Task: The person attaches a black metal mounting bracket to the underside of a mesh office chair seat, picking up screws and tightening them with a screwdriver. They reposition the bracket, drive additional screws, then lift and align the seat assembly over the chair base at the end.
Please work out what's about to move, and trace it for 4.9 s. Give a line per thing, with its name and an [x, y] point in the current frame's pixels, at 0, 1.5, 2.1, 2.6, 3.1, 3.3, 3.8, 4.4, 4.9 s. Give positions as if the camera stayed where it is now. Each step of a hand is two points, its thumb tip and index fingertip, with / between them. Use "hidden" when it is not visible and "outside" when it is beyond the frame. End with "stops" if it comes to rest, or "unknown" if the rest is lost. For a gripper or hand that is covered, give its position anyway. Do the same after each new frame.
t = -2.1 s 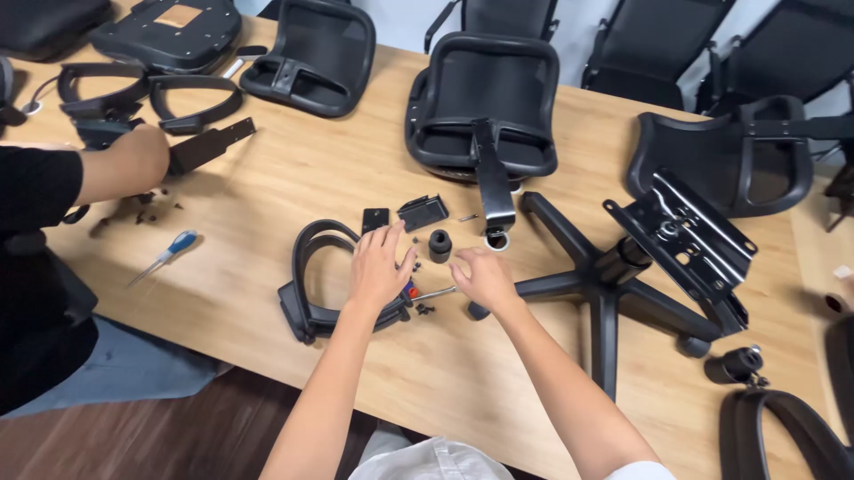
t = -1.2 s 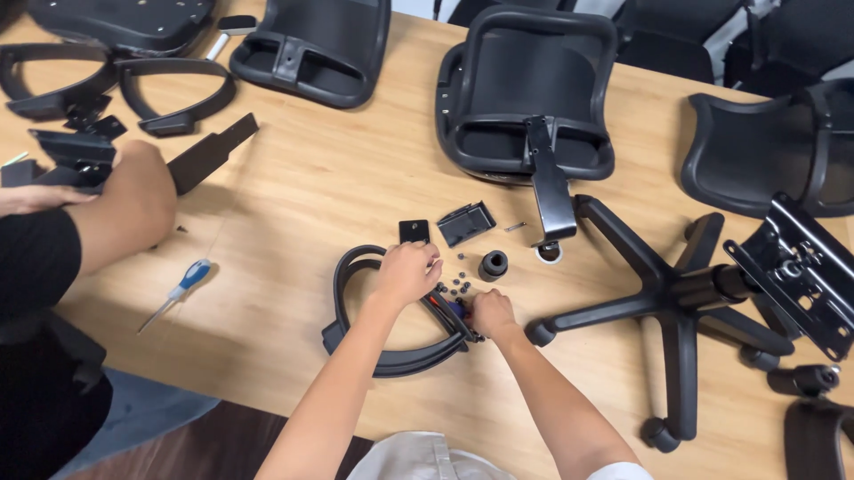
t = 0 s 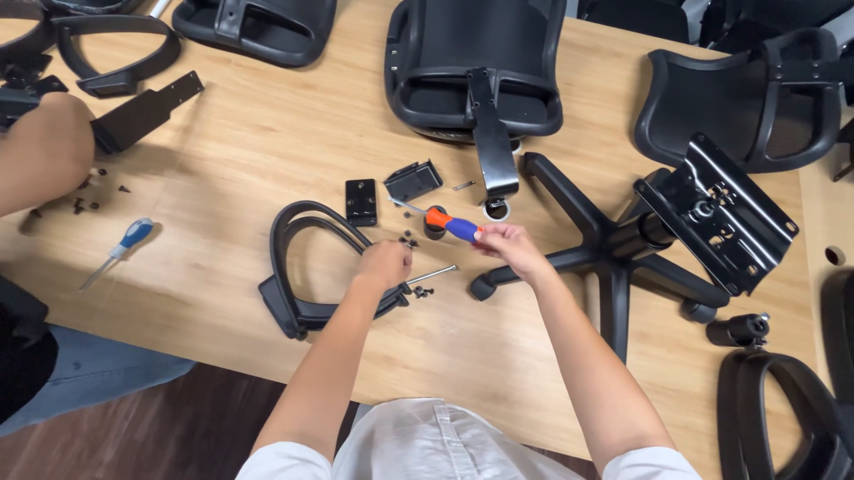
orange and blue screwdriver: [450, 224] [518, 185] [520, 178] [528, 173] [499, 148] [494, 151] [497, 157] [502, 153] [502, 144]
black metal mounting bracket: [491, 136] [491, 136] [491, 136] [491, 136] [479, 149] [475, 149] [472, 144] [473, 140] [473, 134]
small black screw: hidden [447, 221] [429, 202] [406, 156] hidden hidden hidden [465, 102] [463, 115]
left hand: [406, 265]/[408, 263] [445, 226]/[447, 216] [429, 208]/[429, 199] [403, 157]/[410, 156] [437, 127]/[440, 133] [441, 141]/[444, 147] [451, 123]/[455, 125] [460, 101]/[466, 104] [474, 100]/[478, 98]
right hand: [479, 234]/[474, 235] [552, 178]/[539, 175] [558, 167]/[540, 168] [525, 148]/[534, 159] [483, 155]/[502, 165] [479, 160]/[492, 168] [478, 157]/[488, 168] [481, 155]/[499, 163] [481, 149]/[494, 153]

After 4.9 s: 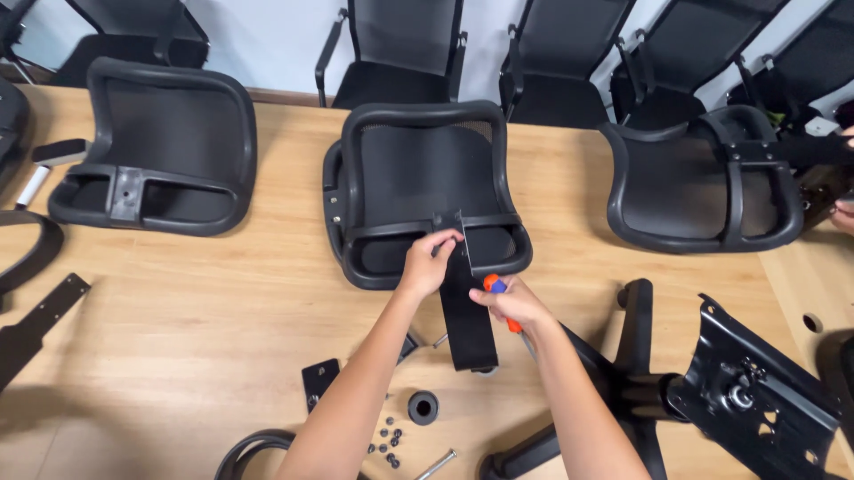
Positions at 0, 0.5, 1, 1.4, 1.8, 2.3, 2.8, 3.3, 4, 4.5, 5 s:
orange and blue screwdriver: [506, 307] [501, 311] [502, 313] [509, 316] [507, 315] [508, 316] [509, 309] [490, 265] [489, 278] [496, 283] [500, 283]
black metal mounting bracket: [466, 296] [464, 297] [466, 298] [473, 301] [473, 303] [472, 300] [472, 298] [476, 297] [478, 296] [485, 303] [488, 305]
small black screw: [439, 247] [439, 261] [439, 275] [447, 270] [432, 237] [445, 235] [444, 236] [448, 237] hidden hidden hidden
left hand: [453, 240]/[458, 235] [449, 249]/[454, 246] [435, 273]/[440, 273] [443, 272]/[448, 271] [430, 243]/[427, 232] [445, 240]/[444, 232] [445, 238]/[443, 231] [450, 243]/[444, 236] [448, 242]/[439, 234] [452, 245]/[452, 240] [454, 246]/[446, 233]
right hand: [470, 293]/[489, 296] [467, 298]/[489, 306] [471, 295]/[485, 305] [477, 297]/[490, 305] [475, 298]/[490, 308] [476, 297]/[489, 308] [477, 296]/[491, 305] [469, 259]/[480, 250] [462, 250]/[476, 264] [468, 254]/[478, 268] [473, 255]/[488, 272]

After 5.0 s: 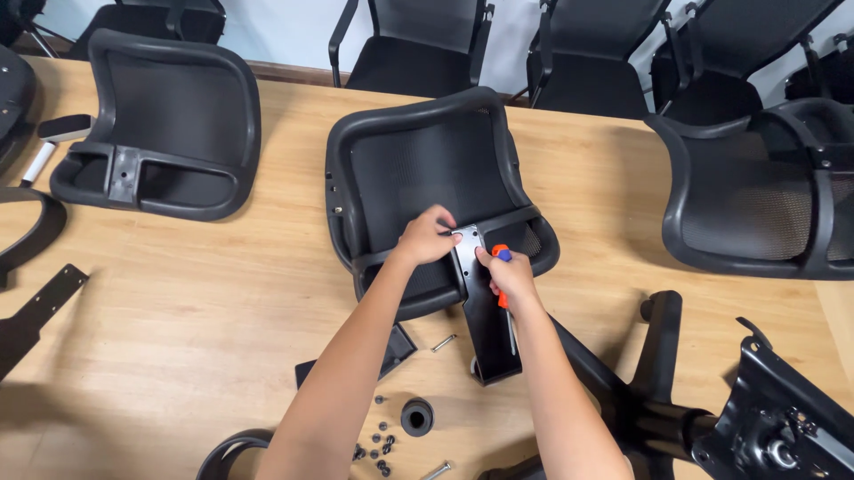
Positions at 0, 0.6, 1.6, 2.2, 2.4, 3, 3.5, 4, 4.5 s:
orange and blue screwdriver: [503, 280] [520, 228] [494, 213] [495, 210] [492, 211] [501, 208] [497, 204] [493, 207] [492, 209]
black metal mounting bracket: [484, 305] [484, 303] [485, 292] [485, 288] stops
black mesh chair seat frame: [438, 200] [432, 198] [430, 192] stops
right hand: [477, 249]/[492, 267] [530, 200]/[523, 207] [494, 208]/[499, 198] [497, 205]/[501, 193] [493, 207]/[497, 195] [507, 202]/[510, 192] [502, 198]/[506, 188] [494, 203]/[498, 191] [494, 204]/[499, 193]

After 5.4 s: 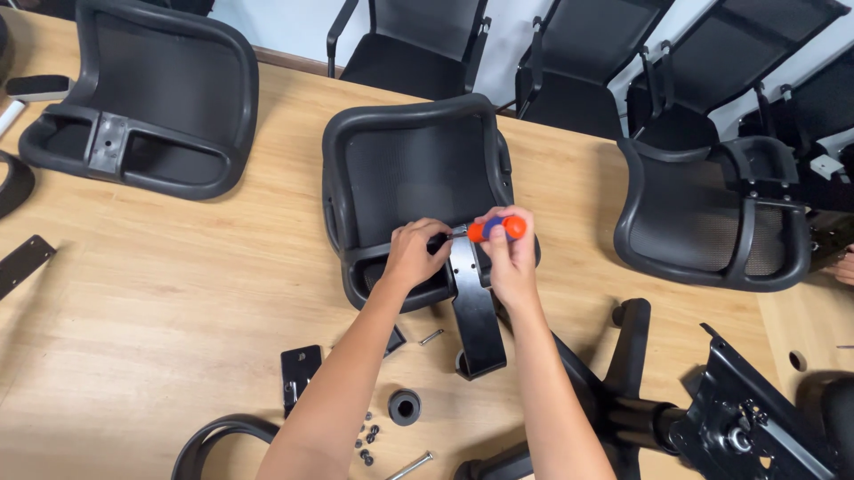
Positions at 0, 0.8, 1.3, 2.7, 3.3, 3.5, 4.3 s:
orange and blue screwdriver: [492, 229] [489, 227] [482, 229] stops
right hand: [496, 226]/[500, 214] [486, 224]/[491, 211] [469, 235]/[484, 203] [474, 247]/[473, 224] [470, 247]/[468, 224] [473, 245]/[477, 215] [460, 234]/[489, 217]

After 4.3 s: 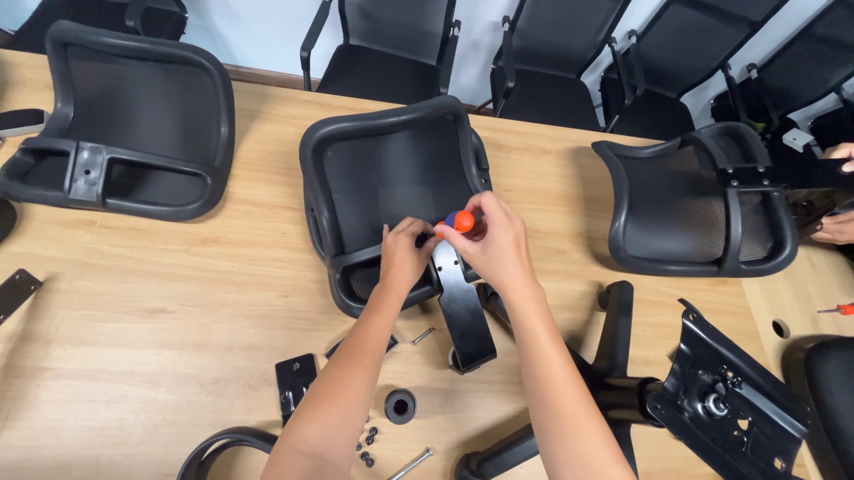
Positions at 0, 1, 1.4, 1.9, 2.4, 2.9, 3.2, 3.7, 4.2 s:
left hand: [442, 238]/[431, 235] [466, 248]/[467, 209] [469, 242]/[468, 208] [472, 250]/[465, 216] [464, 241]/[453, 217] [454, 238]/[451, 220] [459, 245]/[457, 219] [456, 241]/[458, 220] [454, 235]/[461, 211]
right hand: [442, 228]/[469, 210] [459, 232]/[469, 206] [461, 235]/[466, 207] [463, 235]/[476, 211] [460, 238]/[473, 214] [458, 239]/[466, 208] [457, 239]/[471, 215] [453, 242]/[473, 211] [463, 242]/[460, 210]

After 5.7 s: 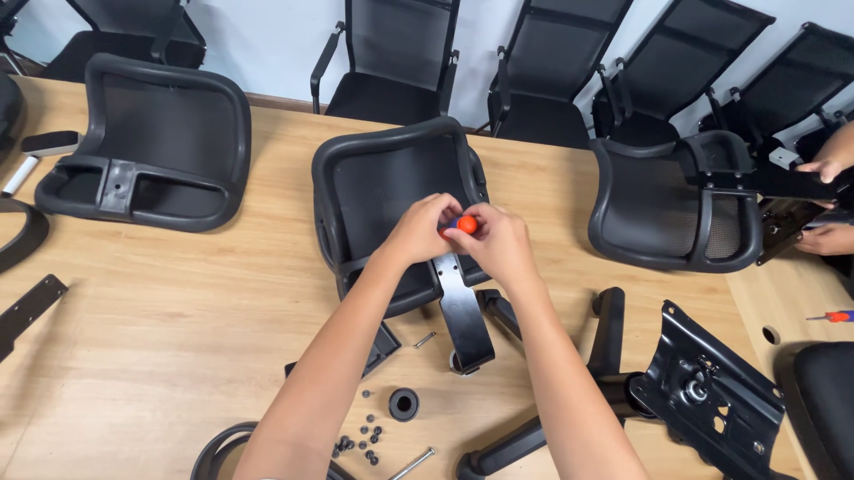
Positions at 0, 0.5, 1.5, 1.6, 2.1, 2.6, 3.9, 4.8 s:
orange and blue screwdriver: [463, 225] [457, 223] [458, 224] [460, 226] [453, 223] [456, 218] [408, 427] [446, 424]
left hand: [464, 245]/[458, 214] [460, 242]/[450, 212] [461, 243]/[453, 219] [459, 240]/[456, 217] [454, 236]/[452, 213] [442, 254]/[440, 220] [390, 462]/[394, 456] [411, 468]/[414, 462]
right hand: [451, 234]/[467, 219] [451, 231]/[469, 217] [448, 233]/[466, 219] [450, 231]/[471, 219] [457, 235]/[461, 209] [458, 228]/[467, 204] [405, 437]/[416, 410] [442, 437]/[453, 406]

